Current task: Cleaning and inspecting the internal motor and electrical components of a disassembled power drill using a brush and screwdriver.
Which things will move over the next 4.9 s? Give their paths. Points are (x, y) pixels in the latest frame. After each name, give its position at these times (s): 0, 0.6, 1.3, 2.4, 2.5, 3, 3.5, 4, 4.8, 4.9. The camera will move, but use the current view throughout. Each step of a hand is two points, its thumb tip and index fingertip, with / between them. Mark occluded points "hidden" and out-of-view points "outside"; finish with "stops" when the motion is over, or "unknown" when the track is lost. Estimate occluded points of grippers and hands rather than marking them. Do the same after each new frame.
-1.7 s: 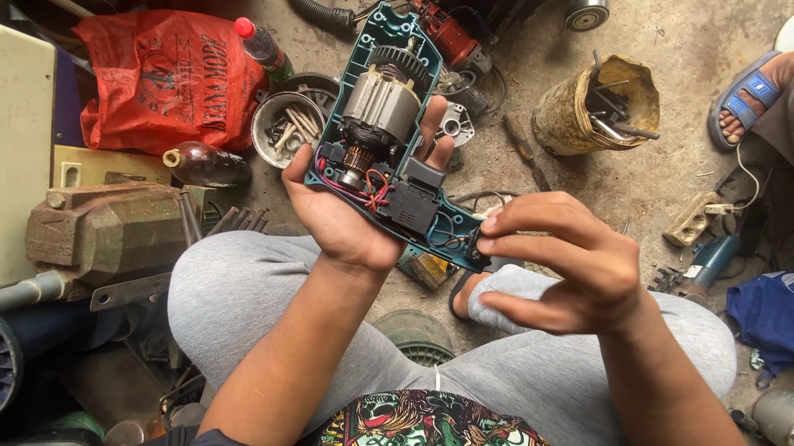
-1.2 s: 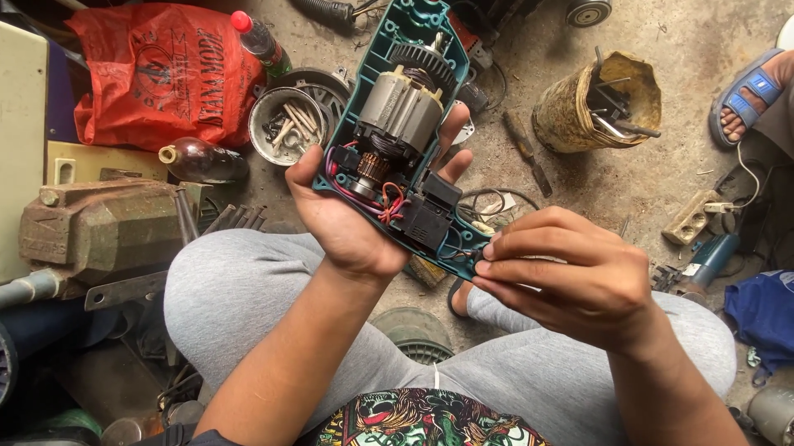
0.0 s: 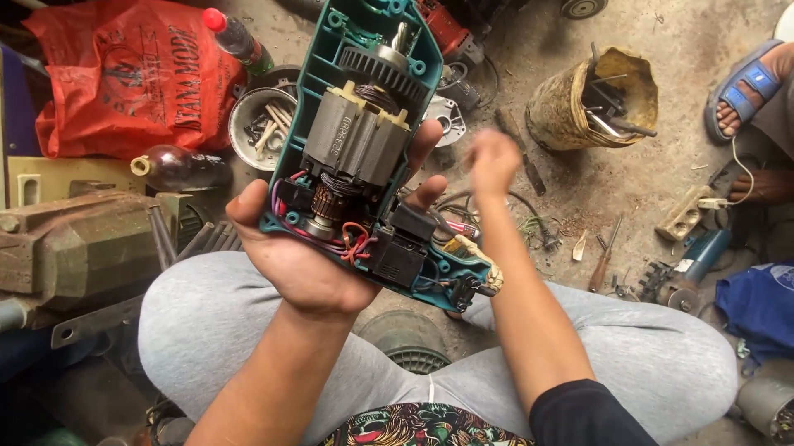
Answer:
left hand: (261, 184)/(349, 91) (269, 189)/(359, 98) (251, 212)/(344, 104) (279, 202)/(360, 111) (282, 205)/(363, 112) (279, 205)/(358, 113) (292, 205)/(377, 123) (309, 206)/(414, 136) (304, 204)/(406, 126) (304, 204)/(412, 125)
right hand: (484, 137)/(479, 136) (496, 356)/(476, 327) (497, 332)/(505, 323) (521, 336)/(519, 309) (515, 339)/(517, 308) (512, 343)/(518, 325) (506, 335)/(488, 315) (501, 362)/(503, 332) (506, 334)/(503, 326) (503, 335)/(502, 325)

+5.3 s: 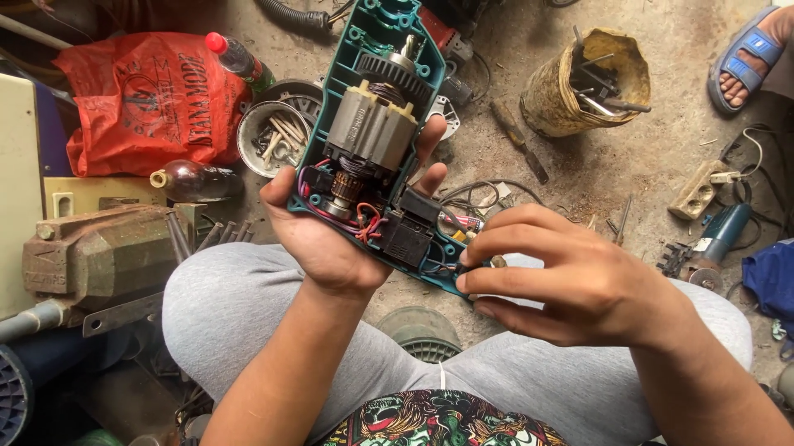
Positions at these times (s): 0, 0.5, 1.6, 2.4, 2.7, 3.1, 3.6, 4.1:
stars-and-stripes screwdriver: (465, 223) (465, 223) hidden (438, 208) (513, 179) (686, 204) (634, 260) (657, 276)
left hand: (289, 171)/(368, 93) (279, 172)/(347, 92) (269, 162)/(337, 80) (285, 157)/(341, 84) (284, 156)/(362, 88) (300, 165)/(372, 96) (313, 170)/(383, 103) (310, 174)/(384, 106)
right hand: (484, 308)/(466, 287) (463, 275)/(465, 259) (490, 101)/(508, 121) (452, 217)/(459, 212) (526, 187)/(548, 187) (710, 240)/(728, 173) (637, 294)/(688, 233) (676, 303)/(657, 256)

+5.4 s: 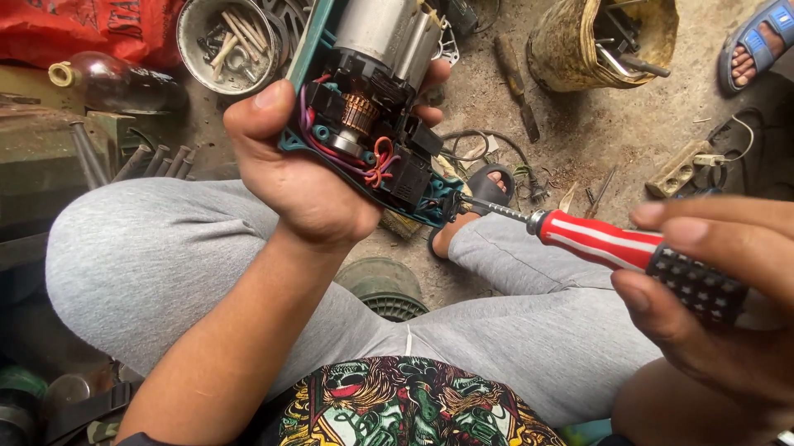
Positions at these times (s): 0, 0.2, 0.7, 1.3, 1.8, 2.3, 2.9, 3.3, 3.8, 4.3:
stars-and-stripes screwdriver: (595, 242) (587, 249) (605, 238) (609, 241) (584, 231) (588, 240) (593, 231) (585, 240) (641, 289) (620, 291)
left hand: (279, 98)/(376, 3) (276, 99)/(372, 3) (283, 99)/(377, 5) (279, 100)/(373, 7) (283, 101)/(375, 6) (280, 92)/(371, 6) (284, 101)/(380, 10) (285, 107)/(374, 11) (264, 77)/outside (264, 87)/(364, 0)
right hand: (619, 274)/(699, 224) (613, 304)/(652, 238) (617, 260)/(690, 208) (643, 322)/(706, 207) (592, 305)/(614, 225) (601, 286)/(667, 237) (612, 261)/(657, 200) (585, 275)/(637, 208) (651, 321)/(690, 271) (636, 329)/(661, 270)

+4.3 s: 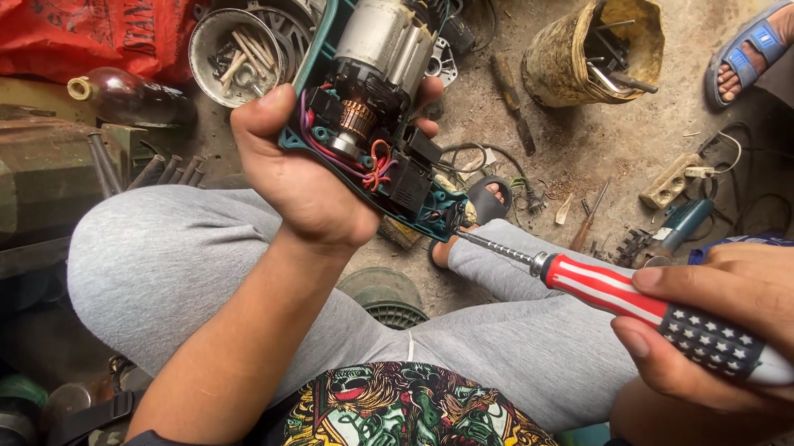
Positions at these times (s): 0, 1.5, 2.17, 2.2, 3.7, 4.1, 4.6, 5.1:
stars-and-stripes screwdriver: (614, 292) (579, 257) (574, 256) (575, 256) (569, 292) (603, 316) (630, 313) (631, 332)
left hand: (279, 96)/(372, 18) (295, 109)/(363, 17) (291, 110)/(358, 12) (294, 112)/(357, 11) (298, 126)/(378, 23) (275, 99)/(373, 13) (300, 90)/(402, 37) (308, 91)/(423, 40)
right hand: (631, 329)/(652, 272) (588, 284)/(637, 257) (588, 302)/(629, 241) (587, 301)/(629, 238) (570, 349)/(598, 281) (605, 384)/(655, 304) (662, 388)/(736, 333) (608, 357)/(674, 297)

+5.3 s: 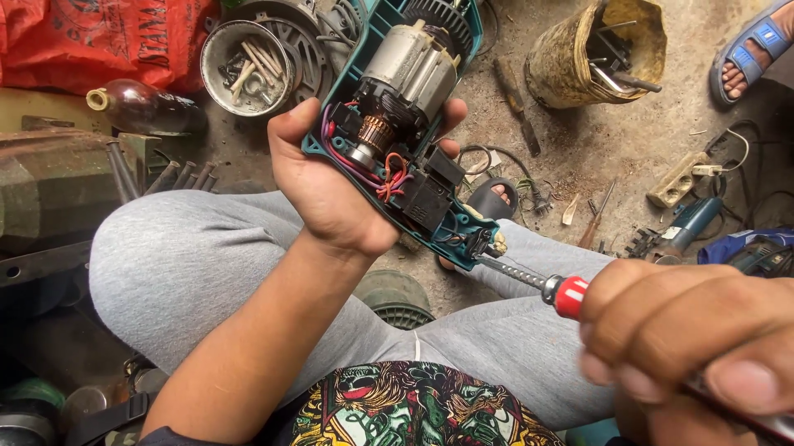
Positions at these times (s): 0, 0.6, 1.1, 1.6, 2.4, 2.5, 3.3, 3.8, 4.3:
stars-and-stripes screwdriver: (608, 312) (657, 313) (547, 257) (543, 258) (559, 264) (560, 267) (615, 243) (565, 229) (567, 226)
left hand: (309, 103)/(421, 56) (304, 102)/(416, 47) (231, 113)/(319, 12) (233, 117)/(321, 13) (239, 111)/(347, 17) (242, 108)/(352, 20) (247, 102)/(360, 20) (267, 106)/(384, 29) (268, 110)/(389, 35)
right hand: (662, 410)/(737, 380) (770, 414)/(791, 408) (490, 240)/(503, 210) (477, 251)/(498, 213) (497, 261)/(500, 238) (502, 255)/(503, 235) (530, 257)/(544, 214) (501, 271)/(502, 204) (510, 283)/(506, 220)

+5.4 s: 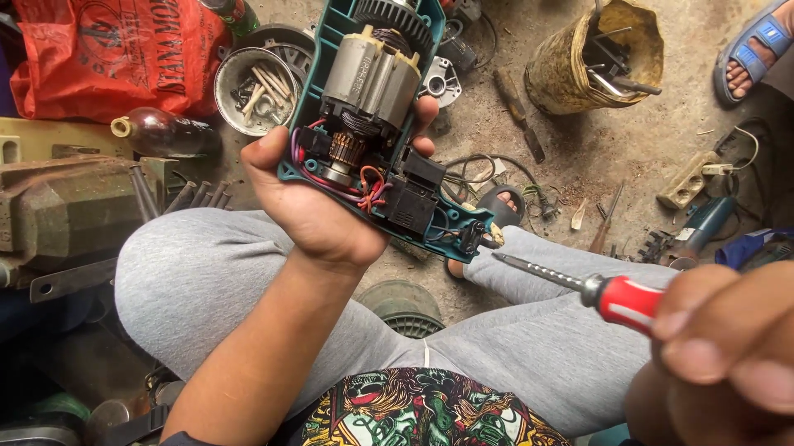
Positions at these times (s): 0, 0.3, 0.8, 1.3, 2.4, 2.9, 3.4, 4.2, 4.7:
stars-and-stripes screwdriver: (635, 305) (603, 309) (598, 323) (593, 280) (583, 266) (572, 282) (591, 304) (589, 288) (579, 269)
left hand: (279, 132)/(371, 51) (289, 131)/(381, 55) (281, 132)/(373, 54) (285, 131)/(369, 51) (276, 132)/(349, 44) (281, 130)/(362, 51) (290, 129)/(384, 61) (285, 127)/(361, 47) (269, 125)/(345, 42)
right hand: (773, 434)/(765, 376) (712, 420)/(760, 362) (626, 412)/(736, 343) (590, 344)/(631, 293) (575, 305)/(614, 239) (602, 386)/(628, 296) (571, 322)/(616, 286) (571, 338)/(578, 282) (577, 332)/(622, 262)

